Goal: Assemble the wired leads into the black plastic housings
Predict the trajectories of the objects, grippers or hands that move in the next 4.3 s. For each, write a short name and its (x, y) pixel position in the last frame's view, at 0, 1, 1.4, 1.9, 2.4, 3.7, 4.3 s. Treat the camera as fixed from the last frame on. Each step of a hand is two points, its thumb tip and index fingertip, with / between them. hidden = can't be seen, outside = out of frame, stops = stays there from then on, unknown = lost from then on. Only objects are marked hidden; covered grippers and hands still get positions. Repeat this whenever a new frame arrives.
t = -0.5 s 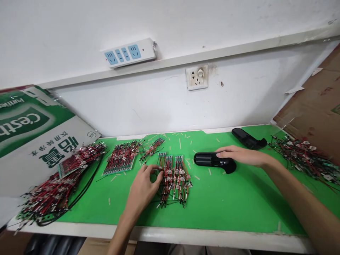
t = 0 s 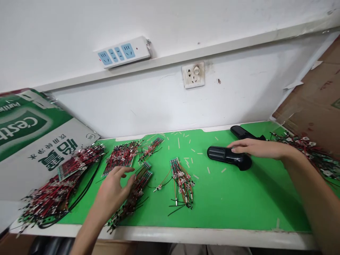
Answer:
black plastic housing: (229, 157) (228, 149) stops
long strip of red and black wired leads: (134, 193) (156, 193) (149, 196) (138, 197) (116, 195) stops
bunch of red and black wired leads: (182, 182) (188, 179) (183, 189) (194, 188) (190, 175) (191, 173) (193, 171)
left hand: (138, 174)/(135, 173) (171, 168)/(172, 164) (165, 182)/(166, 178) (148, 184)/(153, 187) (189, 164)/(184, 154) (193, 158)/(190, 161) (194, 159)/(190, 162)
right hand: (233, 151)/(227, 152) (193, 164)/(193, 157) (188, 167)/(186, 164) (190, 162)/(187, 161) (194, 156)/(193, 153) (196, 160)/(195, 155) (199, 147)/(199, 144)

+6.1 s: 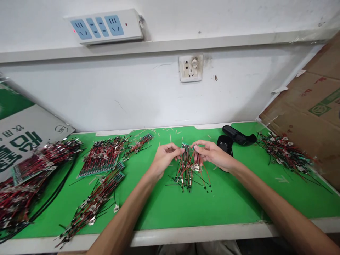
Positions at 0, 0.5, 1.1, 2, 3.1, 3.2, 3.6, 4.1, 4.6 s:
bunch of red and black wired leads: (189, 166) (187, 167) (185, 168) (187, 171) (185, 168) (185, 168) (190, 173) (187, 164) (179, 164)
left hand: (187, 150)/(181, 154) (186, 150)/(181, 153) (191, 153)/(187, 152) (187, 158)/(181, 161) (183, 147)/(179, 152) (180, 145)/(175, 151) (169, 137)/(166, 144) (154, 133)/(152, 137) (176, 143)/(173, 147)
right hand: (193, 148)/(191, 149) (193, 154)/(190, 158) (189, 150)/(187, 148) (190, 151)/(187, 151) (191, 154)/(189, 154) (191, 154)/(188, 155) (190, 158)/(189, 158) (192, 150)/(191, 151) (192, 152)/(191, 149)

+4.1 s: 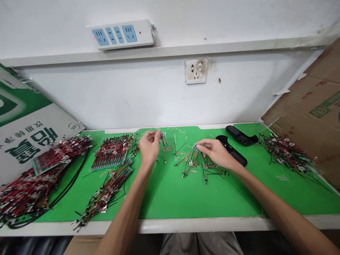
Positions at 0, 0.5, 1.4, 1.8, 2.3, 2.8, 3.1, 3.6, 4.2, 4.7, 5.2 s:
bunch of red and black wired leads: (191, 160) (184, 160) (188, 165) (186, 169) (189, 164) (175, 153) (173, 153) (174, 154) (177, 157) stops
left hand: (160, 130)/(158, 134) (181, 140)/(178, 144) (189, 152)/(185, 152) (191, 152)/(185, 151) (189, 154)/(184, 153) (180, 145)/(176, 143) (178, 143)/(174, 142) (176, 143)/(176, 143) (177, 147)/(181, 146) (161, 144)/(163, 141) (175, 148)/(177, 152)
right hand: (196, 148)/(195, 148) (196, 149)/(195, 146) (195, 152)/(192, 154) (191, 159)/(188, 157) (195, 149)/(195, 151) (189, 169)/(187, 169) (185, 139)/(183, 135) (179, 142)/(178, 143) (180, 145)/(180, 146) stops

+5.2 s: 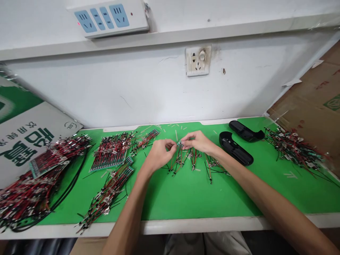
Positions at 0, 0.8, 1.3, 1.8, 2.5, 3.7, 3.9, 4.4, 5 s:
bunch of red and black wired leads: (178, 157) (180, 157) (178, 156) (177, 158) (180, 157) (175, 155) (171, 161) (192, 151) (186, 159)
left hand: (177, 147)/(179, 150) (168, 146)/(168, 150) (174, 144)/(174, 146) (176, 149)/(177, 155) (166, 146)/(164, 151) (178, 148)/(174, 155) (173, 148)/(171, 154) (169, 146)/(167, 150) (184, 148)/(182, 156)
right hand: (181, 144)/(180, 144) (182, 146)/(181, 145) (183, 146)/(179, 141) (183, 146)/(177, 136) (183, 149)/(179, 139) (180, 144)/(180, 138) (181, 142)/(183, 138) (194, 137)/(193, 135) (186, 142)/(186, 145)

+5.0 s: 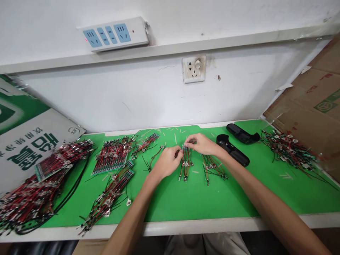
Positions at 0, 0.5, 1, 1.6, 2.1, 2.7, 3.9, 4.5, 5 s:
left hand: (183, 151)/(181, 159) (179, 156)/(174, 163) (170, 156)/(166, 161) (181, 155)/(179, 162) (176, 151)/(172, 158) (180, 153)/(178, 159) (182, 154)/(181, 161) (181, 153)/(180, 159) (181, 154)/(176, 162)

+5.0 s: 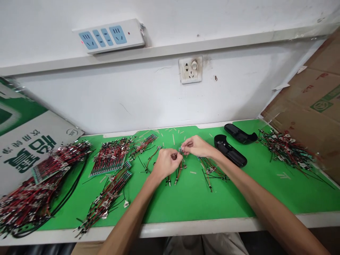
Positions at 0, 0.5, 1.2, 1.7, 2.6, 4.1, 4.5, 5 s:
bunch of red and black wired leads: (179, 165) (180, 164) (184, 169) (187, 168) (181, 170) (202, 170) (195, 172) (196, 172)
left hand: (179, 155)/(174, 163) (175, 153)/(171, 160) (178, 160)/(176, 166) (175, 155)/(172, 163) (174, 151)/(173, 160) (193, 160)/(192, 162) (192, 158)/(191, 166) (193, 161)/(190, 169)
right hand: (182, 150)/(181, 152) (186, 151)/(185, 152) (188, 152)/(186, 153) (187, 152)/(188, 152) (186, 155)/(185, 158) (195, 155)/(194, 154) (196, 155)/(196, 155) (195, 155)/(193, 157)

